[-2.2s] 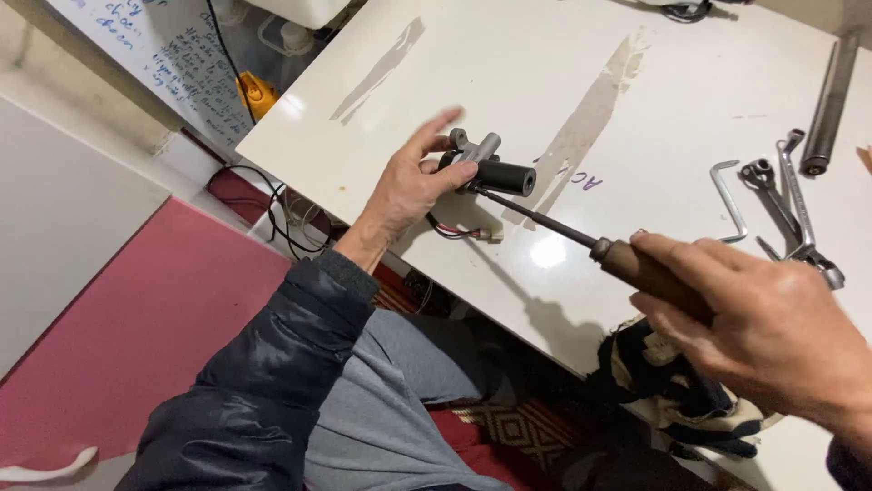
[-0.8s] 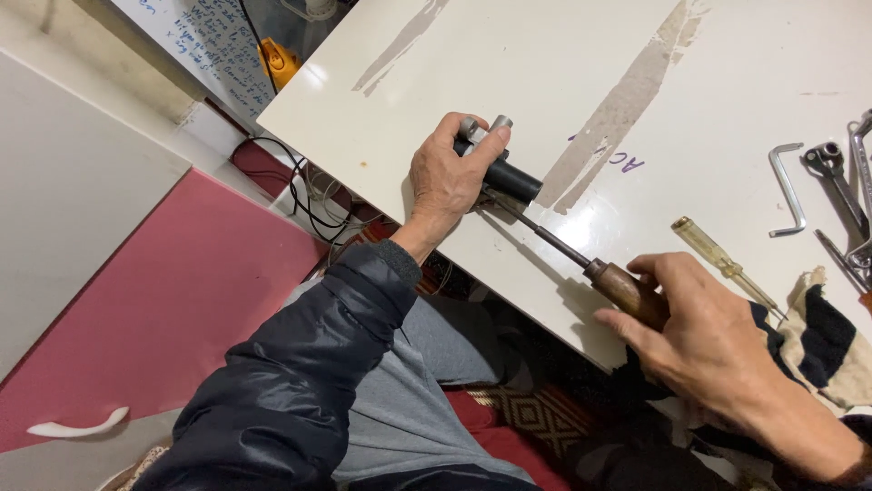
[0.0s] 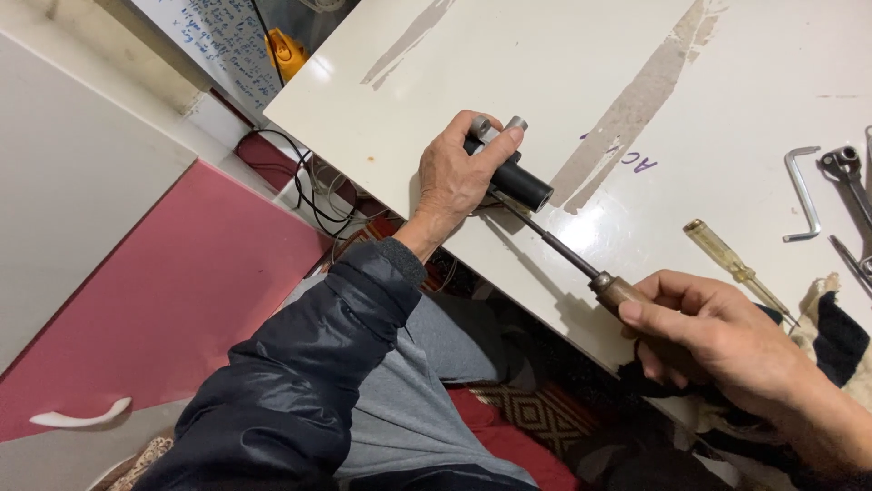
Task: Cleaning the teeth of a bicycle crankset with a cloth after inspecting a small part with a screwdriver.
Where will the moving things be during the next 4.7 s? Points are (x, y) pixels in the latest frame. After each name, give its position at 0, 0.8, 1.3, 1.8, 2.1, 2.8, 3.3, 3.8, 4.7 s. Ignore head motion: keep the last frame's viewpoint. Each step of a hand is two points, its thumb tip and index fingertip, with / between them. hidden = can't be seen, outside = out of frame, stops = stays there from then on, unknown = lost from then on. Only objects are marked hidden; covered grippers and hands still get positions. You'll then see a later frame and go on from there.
large wooden-handled screwdriver: (610, 289) (609, 293) (644, 295) (655, 274) (656, 272) (652, 276) stops
right hand: (628, 309)/(627, 329) (622, 305)/(609, 318) (661, 315)/(650, 310) (667, 294)/(662, 283) (670, 294)/(667, 281) (662, 303)/(666, 277) (657, 308)/(666, 272) (658, 307)/(667, 271) (688, 291)/(661, 316)

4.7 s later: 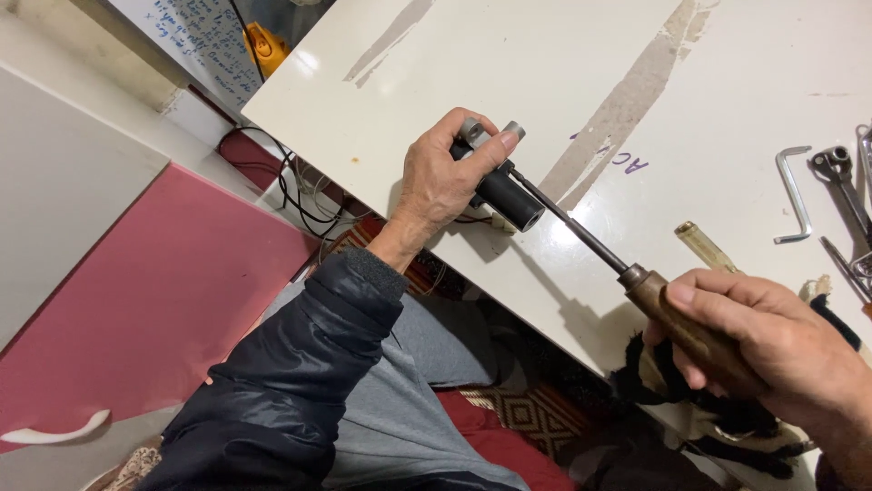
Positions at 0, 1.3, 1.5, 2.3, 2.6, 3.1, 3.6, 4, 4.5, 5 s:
right hand: (680, 293)/(653, 318) (645, 298)/(649, 268) (639, 337)/(661, 316) (665, 307)/(634, 312) (646, 333)/(651, 316) (645, 332)/(659, 292) (655, 307)/(648, 274) (668, 304)/(635, 319) stops

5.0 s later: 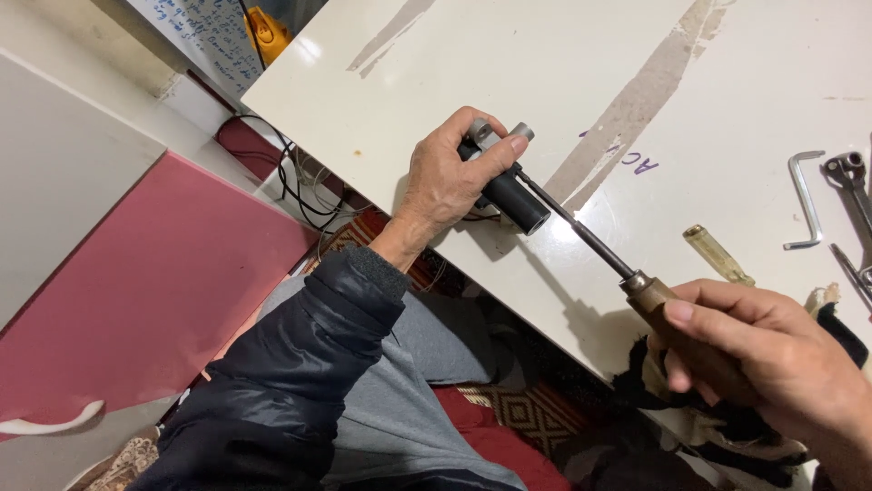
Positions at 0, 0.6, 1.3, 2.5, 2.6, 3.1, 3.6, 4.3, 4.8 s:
black and silver ignition lock with wires: (500, 181) (504, 183) (506, 183) (499, 189) (503, 191) (505, 194) (502, 189) (472, 144) (474, 138)
large wooden-handled screwdriver: (643, 289) (642, 292) (646, 291) (640, 293) (643, 296) (645, 299) (658, 293) (676, 268) (688, 258)
left hand: (517, 149)/(505, 142) (519, 150)/(508, 145) (522, 148)/(510, 143) (517, 151)/(502, 148) (519, 154)/(505, 152) (520, 158)/(506, 152) (515, 150)/(503, 153) (449, 104)/(458, 116) (454, 105)/(460, 138)
right hand: (676, 307)/(648, 324) (669, 309)/(647, 304) (636, 354)/(673, 294) (654, 316)/(645, 292) (657, 314)/(646, 307) (664, 315)/(639, 308) (681, 311)/(659, 295) (678, 294)/(699, 241) (688, 283)/(709, 236)

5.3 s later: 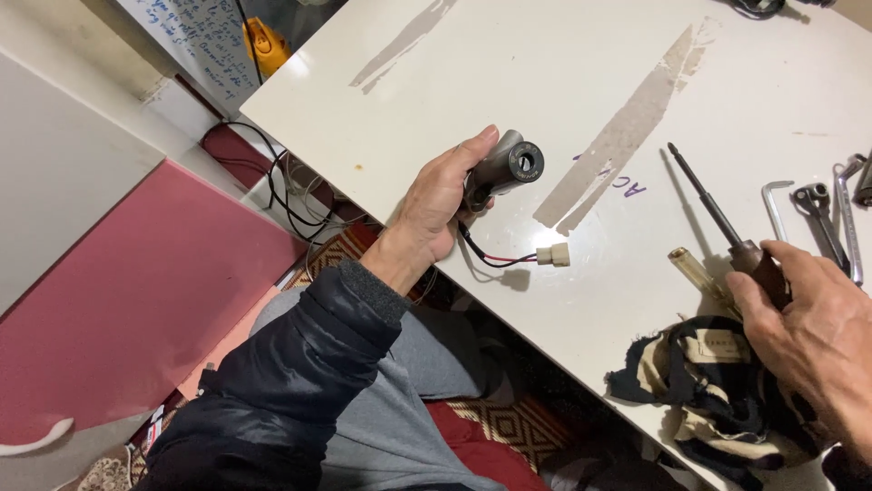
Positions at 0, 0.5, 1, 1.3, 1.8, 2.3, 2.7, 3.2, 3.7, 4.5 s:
black and silver ignition lock with wires: (500, 169) (505, 175) (518, 185) (526, 191) (535, 203) (570, 230) (596, 210) (609, 210) (651, 211) (641, 227)
black and beige striped cloth: (715, 393) (715, 393) (715, 393) (715, 387) outside (690, 255) (675, 276) (687, 293) (704, 273) (685, 306)
left hand: (487, 133)/(513, 154) (498, 137)/(526, 151) (508, 159)/(535, 164) (514, 165)/(542, 173) (524, 172)/(553, 183) (581, 207)/(572, 223) (645, 220)/(616, 207) (644, 206)/(636, 217) (682, 203)/(666, 182) (688, 227)/(649, 211)
right hand: (745, 278)/(777, 243) (747, 280)/(777, 244) (758, 367)/(807, 340) (735, 451)/(751, 368) outside (754, 298)/(753, 209) (635, 311)/(690, 219) (682, 294)/(674, 256) (717, 231)/(686, 209) (662, 326)/(664, 265)

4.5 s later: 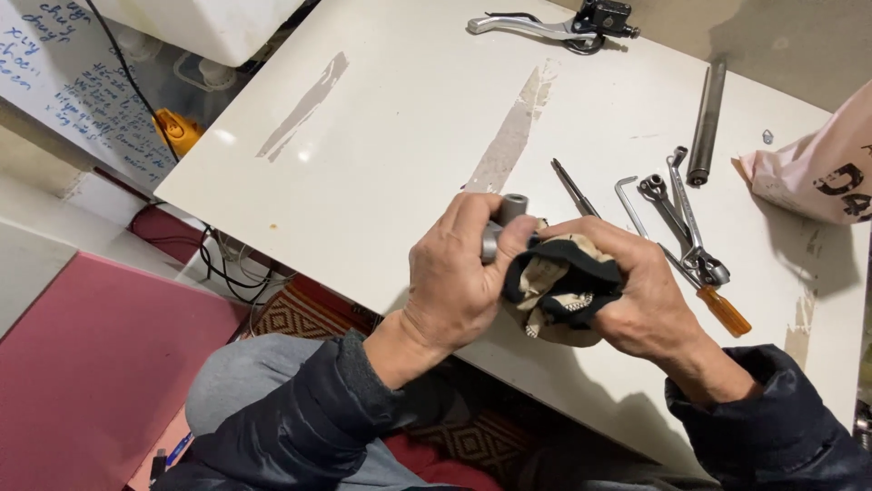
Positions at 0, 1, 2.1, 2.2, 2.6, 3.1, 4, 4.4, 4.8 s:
black and silver ignition lock with wires: (501, 228) (536, 256) (527, 284) (500, 262) (421, 192) (447, 206) (470, 224) (516, 236) (518, 243)
black and beige striped cloth: (561, 284) (625, 254) (640, 239) (624, 239) (587, 223) (509, 290) (578, 262) (565, 293) (557, 303)
left hand: (528, 221)/(508, 214) (553, 307)/(541, 193) (512, 284)/(529, 256) (487, 267)/(507, 231) (399, 193)/(424, 156) (435, 200)/(447, 180) (466, 230)/(470, 195) (525, 259)/(525, 213) (526, 270)/(526, 212)
right hand: (548, 304)/(539, 254) (617, 266)/(629, 210) (665, 230)/(665, 199) (671, 242)/(675, 213) (693, 231)/(678, 202) (552, 392)/(527, 319) (656, 234)/(653, 230) (571, 284)/(584, 209) (563, 293)/(562, 247)

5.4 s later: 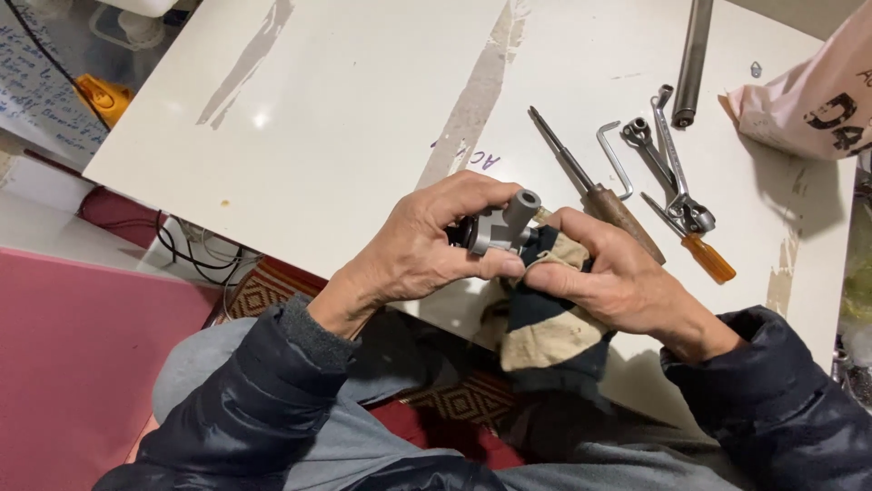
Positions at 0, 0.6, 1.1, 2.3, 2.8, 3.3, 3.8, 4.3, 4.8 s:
black and silver ignition lock with wires: (501, 228) (506, 238) (504, 234) (487, 210) (523, 248) (512, 230) (517, 236) (520, 253) (541, 274)
black and beige striped cloth: (552, 321) (550, 303) (543, 308) (598, 228) (574, 299) (566, 292) (584, 261) (565, 275) (578, 289)
left hand: (513, 275)/(522, 203) (524, 296)/(543, 209) (525, 287)/(531, 179) (485, 263)/(477, 188) (518, 299)/(520, 222) (516, 280)/(516, 212) (514, 286)/(512, 207) (525, 293)/(524, 242) (546, 311)/(538, 256)
right hand: (536, 278)/(524, 258) (545, 265)/(545, 263) (540, 274)/(525, 250) (688, 206)/(650, 153) (565, 252)/(548, 217) (562, 259)/(557, 222) (593, 226)/(593, 181) (551, 241)/(544, 202) (564, 236)/(554, 211)

